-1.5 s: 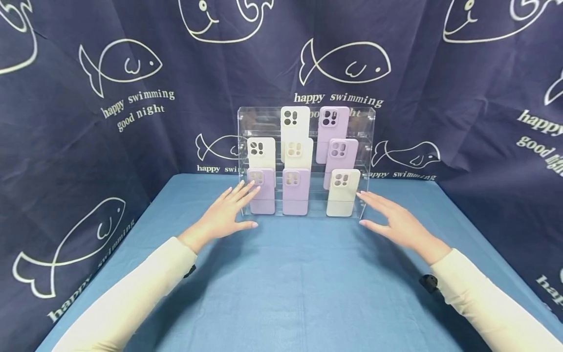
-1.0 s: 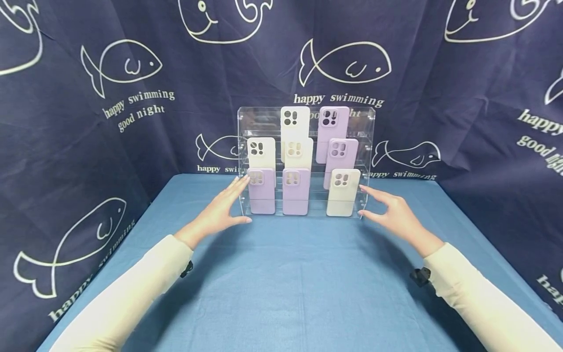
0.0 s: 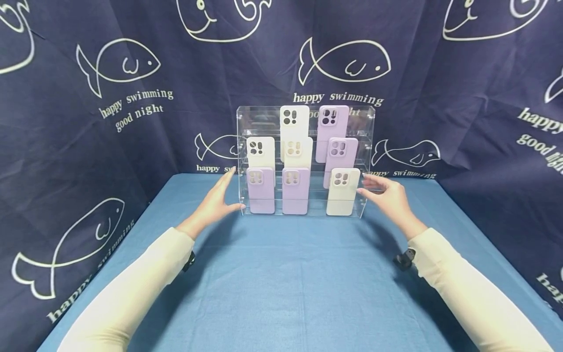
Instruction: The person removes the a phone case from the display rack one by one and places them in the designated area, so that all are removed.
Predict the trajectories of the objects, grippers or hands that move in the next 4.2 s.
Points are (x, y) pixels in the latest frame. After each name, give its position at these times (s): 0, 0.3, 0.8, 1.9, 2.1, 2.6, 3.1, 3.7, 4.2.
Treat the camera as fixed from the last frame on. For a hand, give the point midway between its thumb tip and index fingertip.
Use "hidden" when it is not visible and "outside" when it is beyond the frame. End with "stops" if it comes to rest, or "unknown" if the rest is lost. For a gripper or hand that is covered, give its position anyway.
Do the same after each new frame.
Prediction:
white phone case: (343, 192) (343, 192) (343, 192) (343, 192) (343, 191) (342, 191) (343, 190) (342, 185) (340, 179)
right hand: (367, 182) (366, 181) (364, 180) (360, 184) (361, 184) (362, 184) (362, 182) (362, 178) (361, 172)

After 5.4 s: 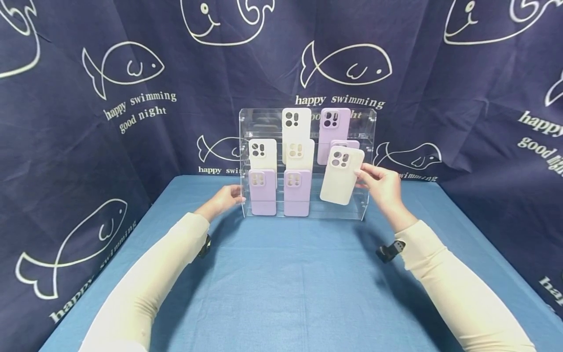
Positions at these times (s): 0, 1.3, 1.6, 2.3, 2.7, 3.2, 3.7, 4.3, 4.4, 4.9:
white phone case: (341, 175) (316, 183) (308, 192) (289, 207) (278, 213) (270, 224) (256, 230) (247, 238) (244, 237) (238, 237)
right hand: (362, 167) (337, 176) (330, 184) (309, 198) (298, 204) (288, 214) (275, 219) (266, 227) (263, 228) (256, 230)

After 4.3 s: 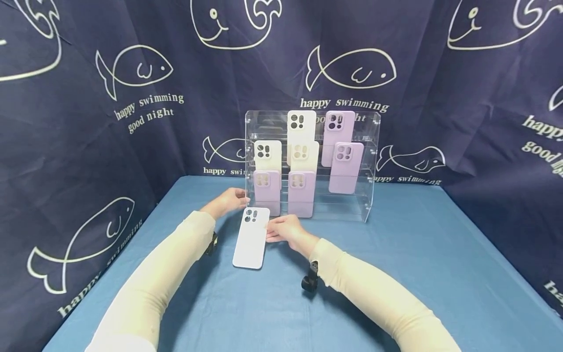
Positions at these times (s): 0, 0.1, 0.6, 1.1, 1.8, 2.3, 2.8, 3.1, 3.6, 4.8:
white phone case: (252, 238) (249, 237) (243, 237) stops
right hand: (271, 227) (268, 228) (260, 230) (260, 230) (259, 230) (258, 232) (259, 232) (259, 231) (259, 231) (262, 216)

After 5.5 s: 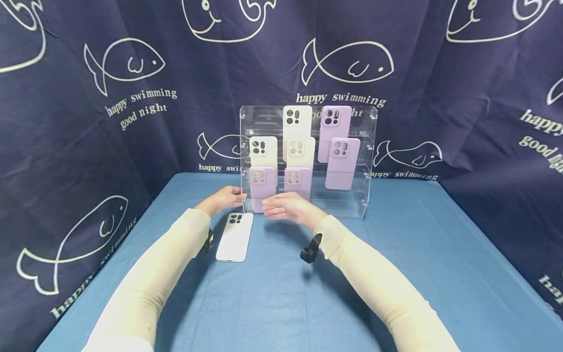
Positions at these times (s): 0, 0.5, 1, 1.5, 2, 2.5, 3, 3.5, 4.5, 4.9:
right hand: (269, 203) (288, 191) (299, 188) (311, 186) (317, 183) (317, 183) (315, 185) (314, 188) (314, 179) (317, 174)

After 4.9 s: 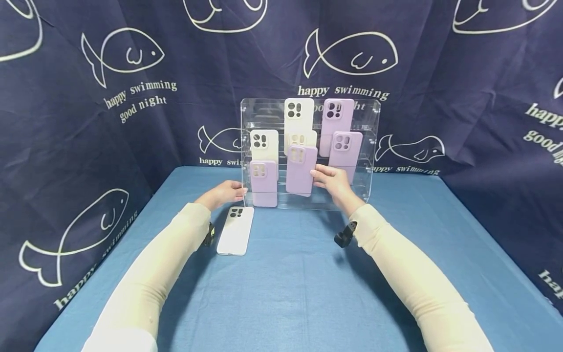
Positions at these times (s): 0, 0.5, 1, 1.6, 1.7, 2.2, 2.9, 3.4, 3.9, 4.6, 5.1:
purple phone case: (301, 171) (302, 168) (294, 176) (287, 190) (285, 192) (277, 206) (271, 222) (269, 230) (265, 232) (262, 233) (258, 233)
right hand: (318, 169) (320, 166) (312, 175) (303, 188) (302, 190) (295, 203) (287, 219) (284, 226) (281, 228) (277, 229) (274, 230)

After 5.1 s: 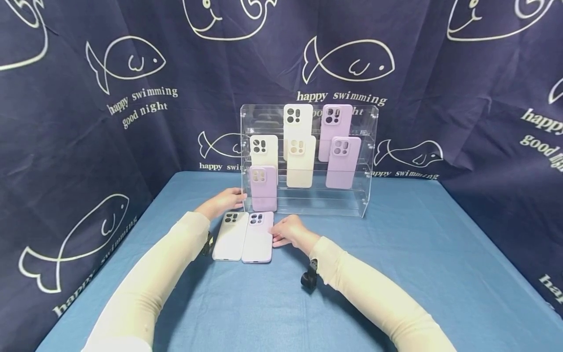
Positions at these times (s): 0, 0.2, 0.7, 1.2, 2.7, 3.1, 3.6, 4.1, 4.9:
right hand: (274, 234) (273, 233) (271, 234) (269, 235) (271, 228) (275, 215) (278, 197) (281, 187) (281, 183)

